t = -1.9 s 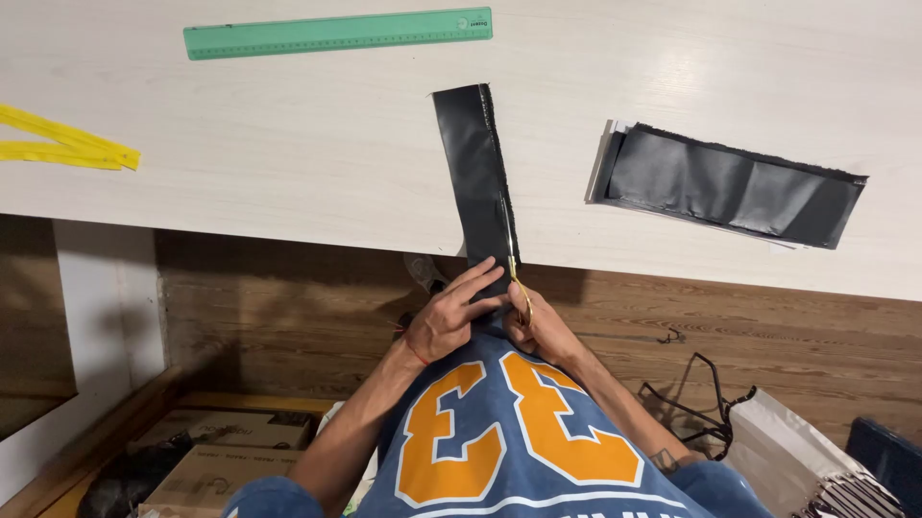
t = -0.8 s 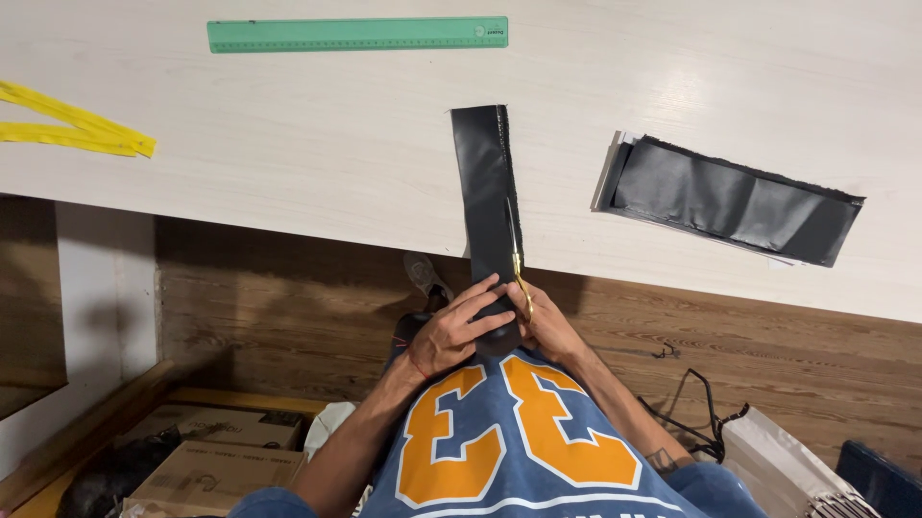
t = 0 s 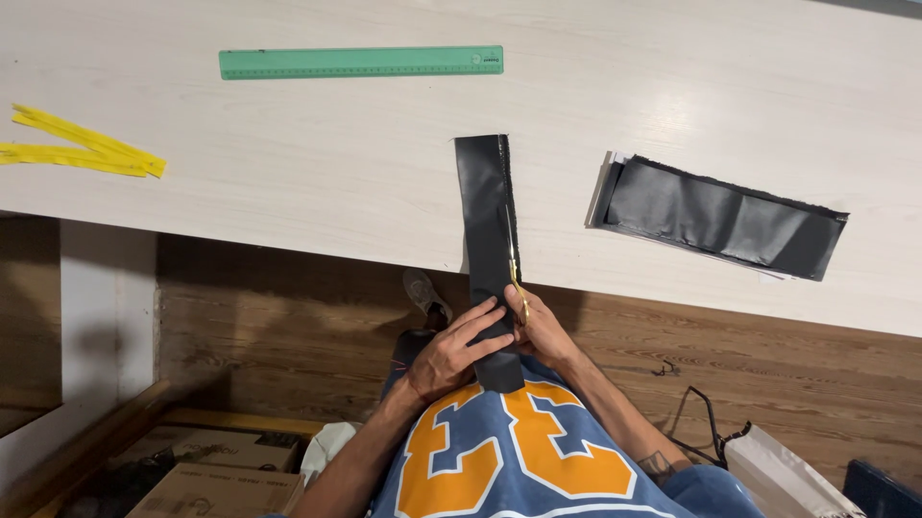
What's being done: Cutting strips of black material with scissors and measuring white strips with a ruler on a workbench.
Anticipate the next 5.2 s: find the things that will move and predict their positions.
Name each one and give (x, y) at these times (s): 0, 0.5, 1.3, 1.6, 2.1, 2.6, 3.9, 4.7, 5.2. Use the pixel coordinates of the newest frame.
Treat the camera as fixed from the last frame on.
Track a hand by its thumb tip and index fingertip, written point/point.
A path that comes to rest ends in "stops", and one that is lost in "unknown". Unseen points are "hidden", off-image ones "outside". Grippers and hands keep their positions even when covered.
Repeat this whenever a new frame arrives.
gold-handled scissors: (514, 272) (516, 269) (518, 254) (517, 250) (520, 242) (526, 208) (551, 183) (555, 190) (544, 202)
narrow black fabric strip: (488, 259) (488, 260) (492, 269) (491, 269) (495, 270) (499, 232) (525, 184) (528, 178) (518, 189)
left hand: (489, 354)/(516, 338) (492, 351)/(520, 339) (494, 358)/(523, 347) (493, 361)/(522, 350) (494, 360)/(523, 351) (491, 297)/(506, 291) (524, 269)/(531, 226) (521, 228)/(533, 206) (546, 111)/(528, 80)
right hand: (506, 285)/(501, 308) (508, 283)/(498, 301) (510, 264)/(509, 291) (510, 259)/(506, 283) (509, 253)/(510, 275) (530, 215)/(522, 242) (544, 190)/(528, 214) (552, 195)/(527, 219) (549, 214)/(519, 228)

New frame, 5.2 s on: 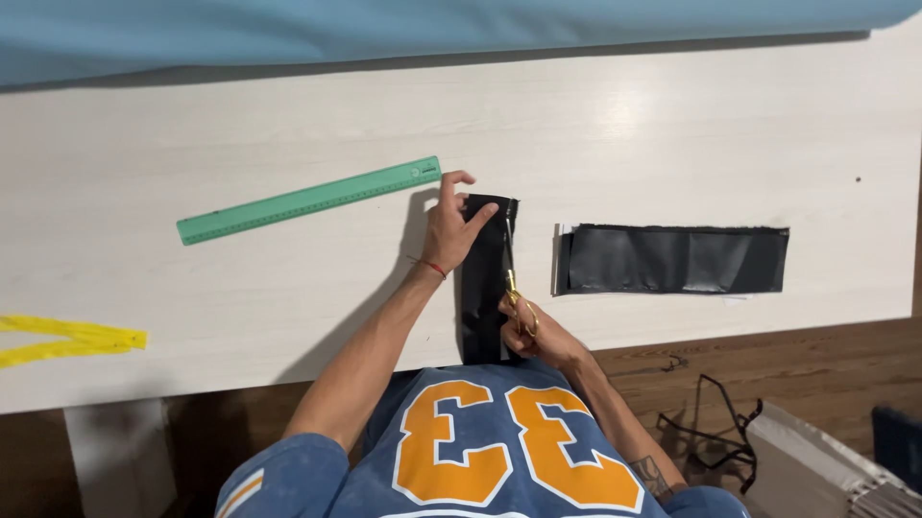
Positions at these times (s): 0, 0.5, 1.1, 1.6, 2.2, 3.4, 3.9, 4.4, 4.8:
gold-handled scissors: (511, 281) (510, 285) (519, 284) (521, 286) (521, 283) (519, 273) (549, 255) (537, 248) (497, 270)
narrow black fabric strip: (484, 281) (484, 289) (498, 289) (500, 290) (503, 291) (496, 302) (470, 281) (446, 285) (336, 291)
left hand: (492, 206)/(469, 182) (501, 226)/(497, 204) (523, 243)/(508, 198) (527, 242)/(511, 199) (530, 247)/(514, 201) (517, 262)/(505, 217) (464, 236)/(449, 198) (459, 314)/(452, 263) (345, 301)/(296, 281)
right hand: (518, 294)/(495, 307) (509, 301)/(496, 316) (515, 307)/(497, 314) (511, 310)/(500, 321) (514, 308)/(503, 317) (515, 298)/(504, 309) (533, 273)/(522, 283) (511, 279)/(516, 277) (505, 283)/(519, 269)

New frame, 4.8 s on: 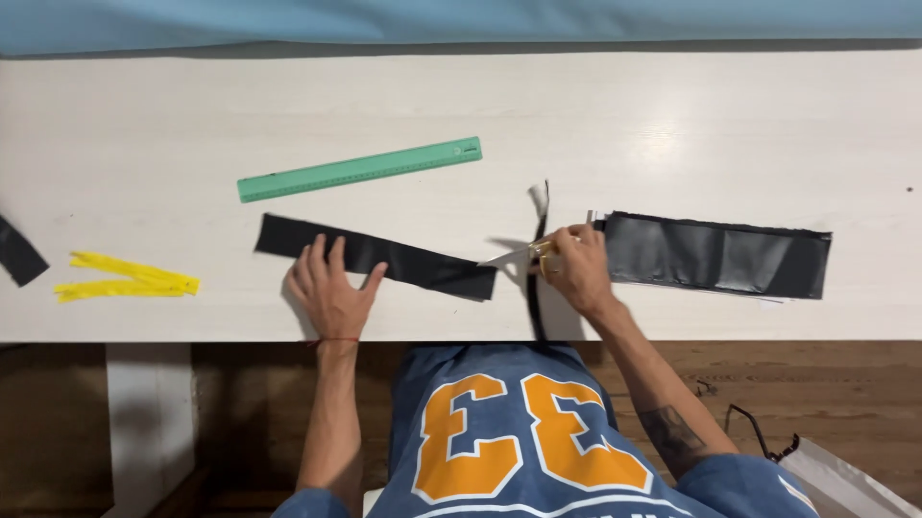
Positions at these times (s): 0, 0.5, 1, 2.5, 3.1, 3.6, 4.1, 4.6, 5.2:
gold-handled scissors: (530, 252) outside outside (738, 180) (688, 241) (663, 252) (649, 252) (655, 281) (685, 264)
thin black fabric offcut: (536, 256) (844, 139) (856, 108) stops
black fabric strip: (716, 258) (716, 258) (716, 249) (524, 189) (533, 188) (571, 209) (641, 259) (558, 241) (557, 220)
left hand: (384, 264)/(341, 240) (513, 291)/(509, 272) (618, 239)/(609, 199) (528, 293)/(484, 266) (552, 294)/(511, 269) (577, 260)/(561, 260) (615, 176)/(584, 183) (517, 124)/(497, 140) (548, 194)/(543, 177)
right hand: (537, 266)/(552, 251) (868, 126)/outside (857, 210)/(883, 216) (708, 207)/(703, 216) (679, 251)/(673, 270) (655, 271)/(645, 279) (620, 325)/(632, 291) (623, 347)/(644, 320) (663, 287)/(664, 299)

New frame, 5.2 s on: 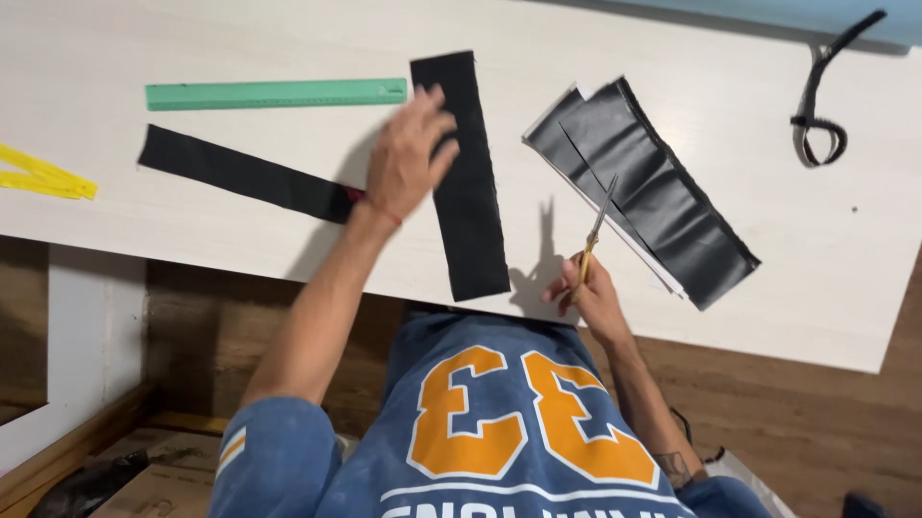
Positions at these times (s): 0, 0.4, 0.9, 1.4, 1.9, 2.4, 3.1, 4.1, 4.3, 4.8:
gold-handled scissors: (591, 242) (592, 274) (621, 279) (560, 330) (561, 314) (584, 263) (608, 238) (600, 246) stops
narrow black fabric strip: (254, 176) (254, 176) (254, 176) (254, 176) (254, 176) (272, 177) (311, 184) stops
black fabric strip: (465, 176) (462, 171) (496, 258) (461, 164) (461, 145) (447, 159) stops
left hand: (457, 145)/(452, 126) (498, 323)/(496, 277) (511, 329)/(526, 325) (462, 72)/(463, 65) (454, 246)/(457, 209) (389, 217)/(383, 195) (397, 274)/(386, 241) (298, 304)/(298, 301) (325, 294)/(328, 297) (572, 160)/(557, 136)
right hand: (563, 261)/(567, 276) (592, 289)/(574, 309) (622, 292)/(605, 311) (558, 355)/(549, 368) (549, 360)/(551, 348) (569, 298)/(587, 284) (614, 272)/(627, 251) (622, 247)/(639, 232) (638, 252)/(653, 243) (606, 274)/(608, 260)

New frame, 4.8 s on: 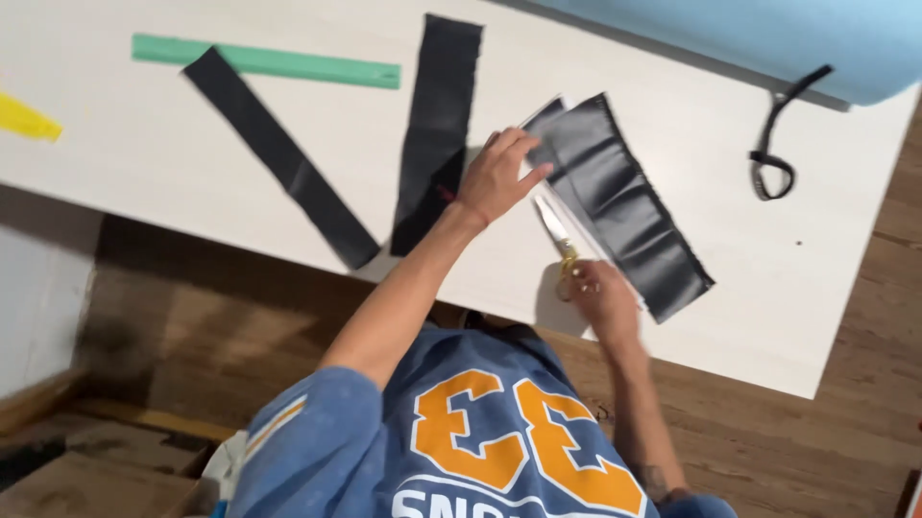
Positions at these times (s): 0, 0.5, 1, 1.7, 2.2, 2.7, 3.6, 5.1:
gold-handled scissors: (566, 250) (569, 267) (612, 231) (681, 266) (500, 333) (494, 321) (494, 320) (500, 307)
wide black strip with frayed edge: (624, 206) (631, 210) (483, 136) (506, 166) (512, 178) (514, 188) stops
stack of black and white strips: (562, 194) (562, 194) (615, 206) (691, 205) stops
left hand: (549, 166)/(538, 142) (578, 130)/(577, 122) (467, 228)/(453, 220) (478, 273)/(472, 271) (486, 279)/(479, 290) (486, 280)/(481, 285) (487, 279)/(482, 286) (486, 283)/(478, 293)
right hand: (571, 282)/(574, 269) (582, 289)/(593, 268) (589, 252)/(611, 224) (638, 278)/(633, 274) (497, 353)/(484, 378) (487, 346)/(483, 361) (486, 347)/(482, 361) (492, 331)/(491, 345)

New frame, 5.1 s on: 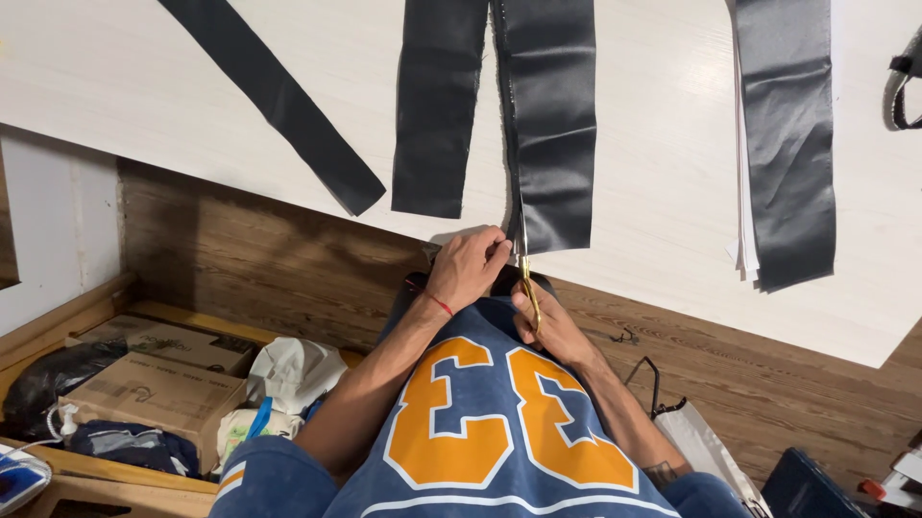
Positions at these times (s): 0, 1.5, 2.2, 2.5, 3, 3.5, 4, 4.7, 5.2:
gold-handled scissors: (524, 268) (681, 292) (562, 274) (570, 275) (567, 283) (565, 283) (561, 283) (563, 281) (572, 278)
wide black strip with frayed edge: (549, 115) (575, 88) (566, 80) (566, 77) (563, 97) (567, 102) (564, 108) (579, 126) (588, 144)
left hand: (509, 240)/(499, 249) (614, 99)/(616, 32) (531, 211)/(542, 225) (566, 213)/(553, 205) (565, 234)/(552, 212) (561, 239)/(546, 214) (557, 247)/(542, 225) (560, 262)/(548, 248) (557, 278)/(540, 281)
right hand: (514, 291)/(512, 303) (702, 332)/(650, 331) (560, 297)/(546, 314) (572, 302)/(549, 317) (564, 308)/(545, 321) (560, 307)/(546, 321) (554, 307)/(540, 319) (551, 302)/(538, 313) (562, 295)/(540, 299)

